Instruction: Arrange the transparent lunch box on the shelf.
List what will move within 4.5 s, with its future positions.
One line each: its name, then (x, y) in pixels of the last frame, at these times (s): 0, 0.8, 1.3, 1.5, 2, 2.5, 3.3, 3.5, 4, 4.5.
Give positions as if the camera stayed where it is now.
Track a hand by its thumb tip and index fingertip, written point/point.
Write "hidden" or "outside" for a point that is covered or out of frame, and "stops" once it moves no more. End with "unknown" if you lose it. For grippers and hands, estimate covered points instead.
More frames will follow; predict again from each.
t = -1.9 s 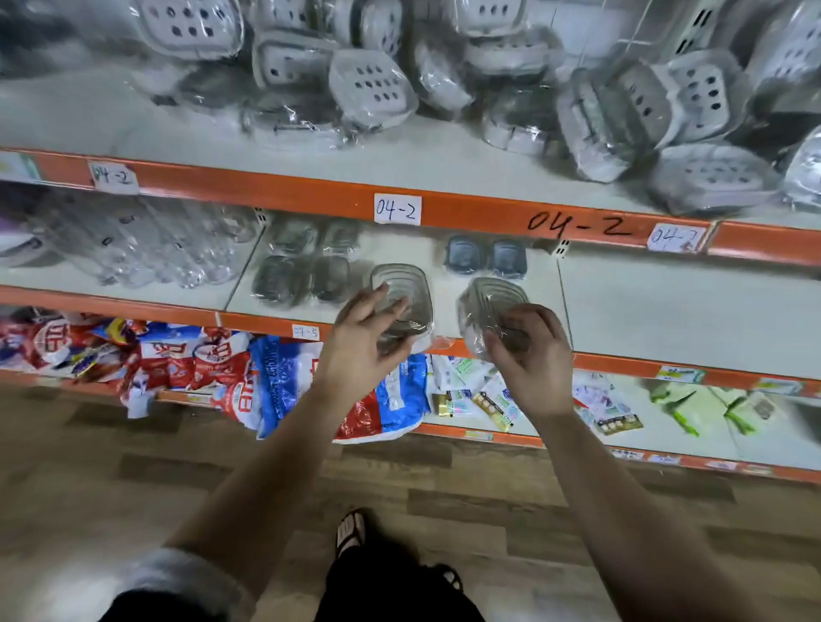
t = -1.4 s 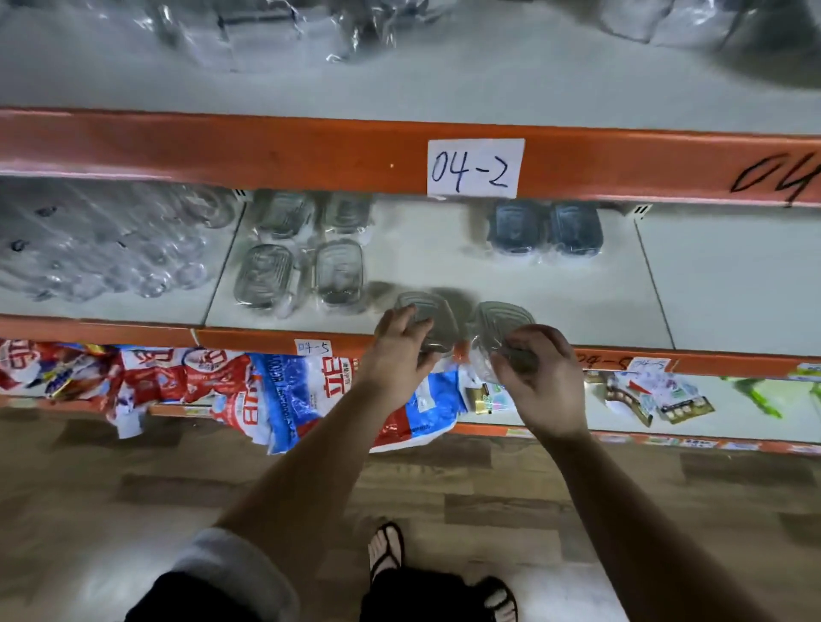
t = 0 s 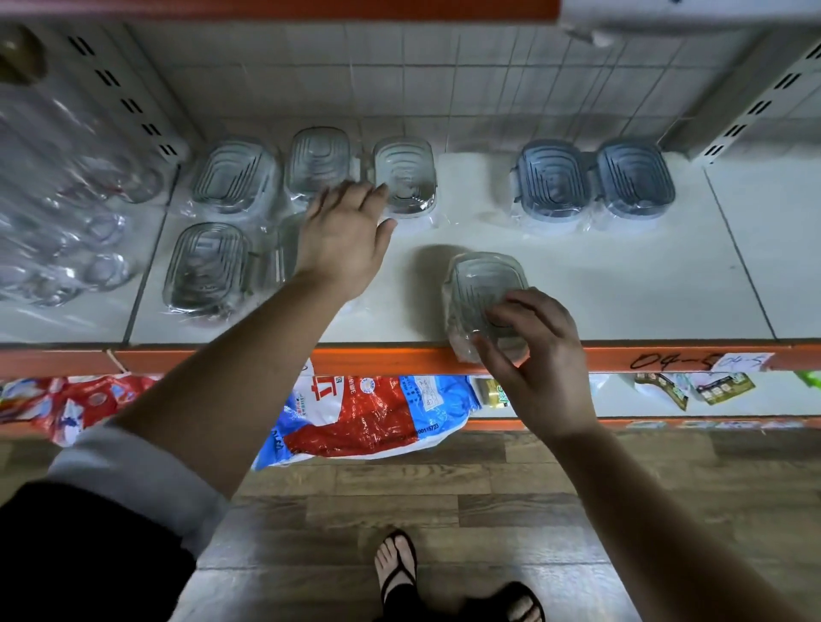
clear gray-lidded box: (486, 301) (402, 259) stops
left hand: (388, 219)/(382, 184) (328, 278)/(314, 239) (365, 307)/(352, 266) (432, 350)/(409, 300) unknown
right hand: (482, 335)/(493, 314) (394, 291)/(405, 271) (449, 323)/(452, 292) (558, 339)/(553, 294) unknown

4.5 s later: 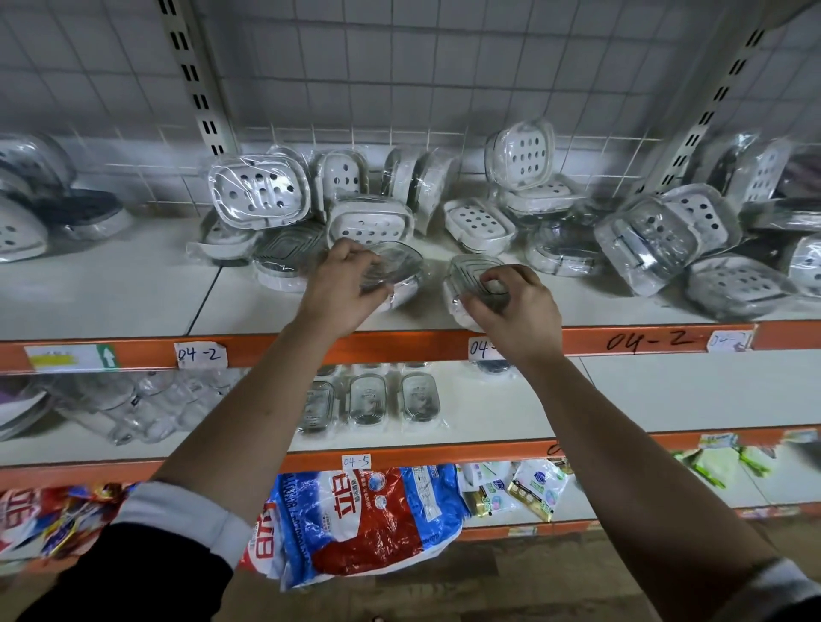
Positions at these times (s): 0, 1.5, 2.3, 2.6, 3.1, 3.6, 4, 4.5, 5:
clear gray-lidded box: (477, 290) (380, 419) (370, 412) (368, 384) (359, 348) (363, 355) stops
clear gray-lidded box: (387, 271) (308, 396) (316, 357) stops
clear gray-lidded box: (369, 222) (369, 222) (369, 222) (369, 222) (369, 222) (369, 222) (369, 222) (369, 222) (353, 228)
left hand: (391, 287)/(378, 262) (320, 408)/(297, 392) (328, 379)/(316, 363) (317, 417)/(320, 407) (320, 417)/(320, 411) (322, 443)/(318, 427) (336, 452)/(332, 447) (298, 356)/(292, 352) (277, 278)/(269, 260)
right hand: (465, 295)/(482, 280) (370, 440)/(386, 422) (363, 429)/(379, 418) (363, 397)/(381, 390) (354, 364)/(367, 347) (374, 433)/(379, 414) (413, 433)/(422, 430) (418, 321)/(421, 306) (340, 222)/(344, 190)

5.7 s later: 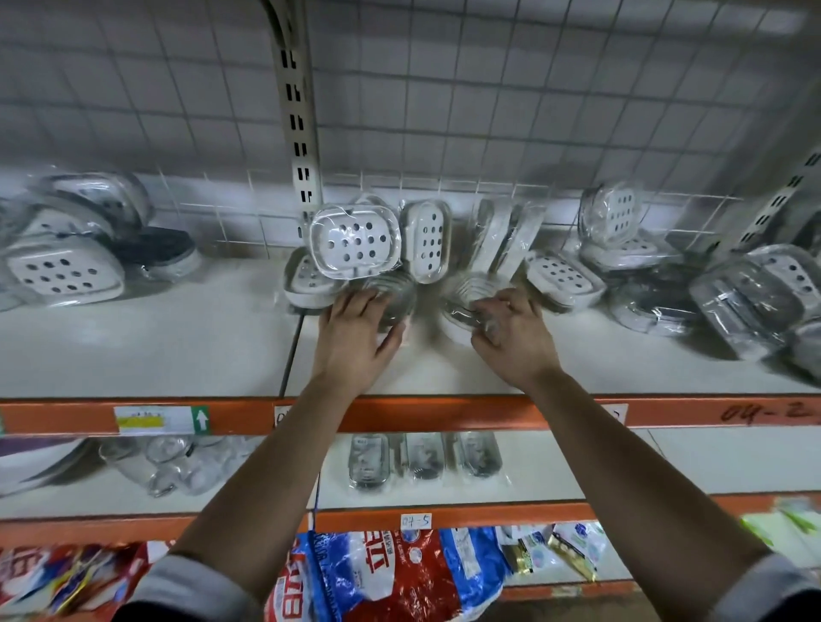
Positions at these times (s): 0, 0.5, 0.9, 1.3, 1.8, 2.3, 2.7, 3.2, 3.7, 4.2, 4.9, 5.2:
clear gray-lidded box: (386, 303) (392, 319) (426, 366) (448, 482) (407, 556) (374, 467) (373, 446) (368, 457) stops
clear gray-lidded box: (472, 308) (489, 323) (523, 362) (586, 467) (512, 541) (468, 507) (452, 475) (426, 440) (426, 453) stops
left hand: (397, 324)/(382, 296) (406, 342)/(389, 320) (445, 381)/(416, 355) (480, 536)/(432, 486) (429, 581)/(394, 564) (392, 481)/(368, 470) (384, 470)/(369, 454) (386, 503)/(383, 484) (418, 532)/(410, 518) (429, 498)/(414, 499) (281, 313)/(276, 320) (279, 299)/(279, 304)
right hand: (476, 334)/(476, 304) (466, 346)/(496, 328) (518, 386)/(527, 347) (583, 533)/(590, 471) (509, 582)/(520, 540) (458, 531)/(472, 510) (441, 497)/(456, 479) (419, 453)/(426, 437) (468, 507)/(467, 484) (546, 473)/(538, 460) (357, 300)/(356, 264) (313, 263)/(313, 206)

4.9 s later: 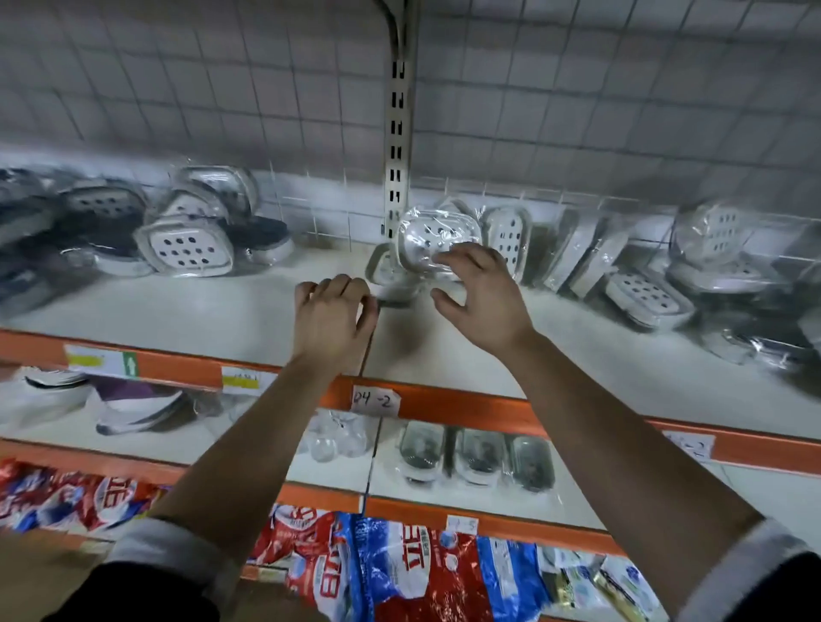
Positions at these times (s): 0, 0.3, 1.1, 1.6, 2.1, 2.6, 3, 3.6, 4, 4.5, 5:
clear gray-lidded box: (437, 240) (419, 239) (458, 295) (474, 310) (475, 311) (473, 309) (474, 309) (512, 332) (603, 413) (716, 567) (598, 503)
clear gray-lidded box: (391, 273) (391, 273) (391, 273) (397, 270) (391, 285) (404, 284) (401, 292) (421, 311) (489, 391) (553, 542) (516, 507)
left hand: (367, 298)/(359, 305) (363, 287)/(362, 292) (366, 293)/(365, 294) (411, 305)/(403, 274) (414, 312)/(397, 292) (372, 283)/(387, 260) (395, 294)/(381, 272) (432, 327)/(419, 303) (520, 430)/(488, 383) (594, 607)/(550, 538) (538, 540)/(511, 501)
right hand: (437, 294)/(438, 260) (397, 256)/(403, 204) (445, 310)/(478, 272) (450, 332)/(484, 316) (451, 331)/(486, 314) (452, 331)/(486, 314) (452, 331)/(473, 300) (492, 342)/(512, 318) (579, 426)/(594, 389) (681, 596)/(701, 549) (580, 516)/(594, 494)

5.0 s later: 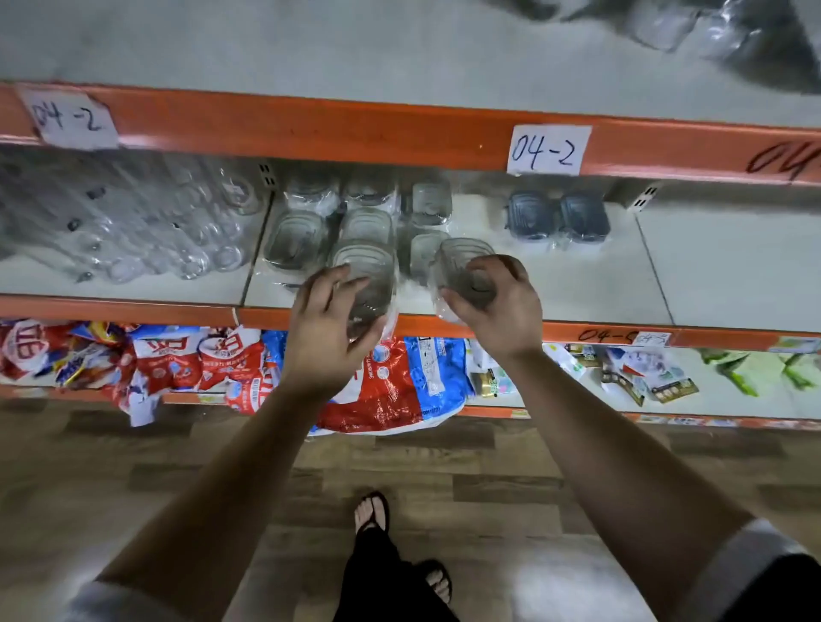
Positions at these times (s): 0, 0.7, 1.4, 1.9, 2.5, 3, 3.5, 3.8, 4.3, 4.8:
clear gray-lidded box: (463, 274) (422, 195) (429, 190) stops
clear gray-lidded box: (363, 287) (366, 238) (396, 239) (429, 244) (417, 247) stops
left hand: (382, 316)/(362, 283) (378, 266)/(364, 242) (408, 264)/(394, 239) (449, 267)/(433, 239) (438, 305)/(430, 294) (375, 133)/(354, 154) outside outside outside outside
right hand: (445, 292)/(468, 270) (406, 195)/(429, 189) (454, 218)/(453, 211) (496, 278)/(495, 282) (535, 292)/(529, 289) (580, 82)/(567, 99) outside outside outside outside

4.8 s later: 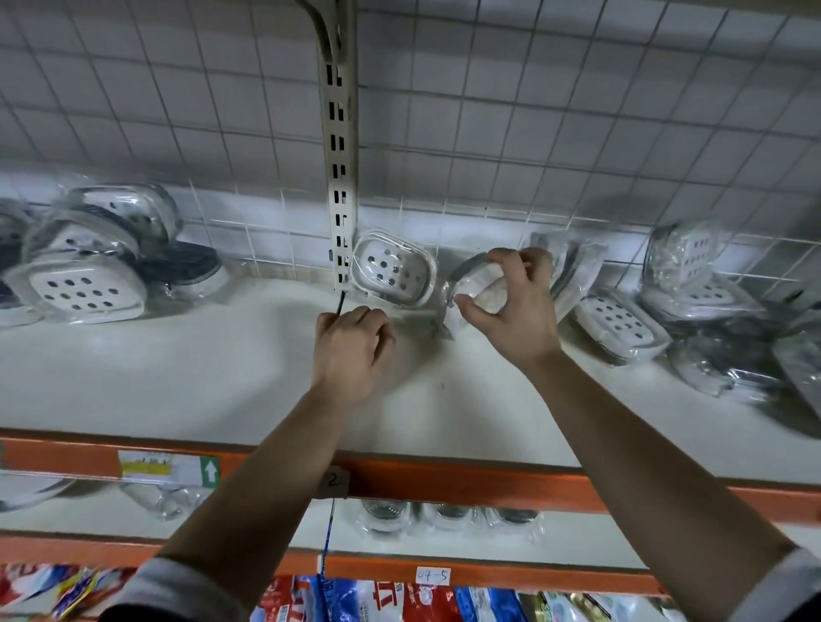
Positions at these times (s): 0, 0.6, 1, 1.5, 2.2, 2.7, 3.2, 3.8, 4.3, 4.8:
clear gray-lidded box: (476, 291) (483, 338) (483, 338) (492, 338) (531, 381) (610, 547) (519, 585) (470, 510) (465, 507) (405, 489)
clear gray-lidded box: (393, 268) (393, 270) (399, 274) (410, 317) (457, 386) (518, 614) outside (397, 459) (403, 428) (394, 440)
left hand: (383, 330)/(381, 339) (360, 267)/(344, 258) (363, 264)/(349, 267) (393, 353)/(392, 304) (475, 399)/(447, 360) outside/(481, 574) outside (412, 463)/(389, 443) (402, 437)/(394, 417) (356, 525)/(355, 505)
right hand: (460, 300)/(485, 261) (474, 371)/(509, 346) (486, 357)/(511, 347) (491, 357)/(511, 339) (547, 400)/(560, 383) outside/(657, 584) outside/(544, 601) (461, 536)/(478, 520) (453, 538)/(470, 522) (384, 506)/(408, 485)

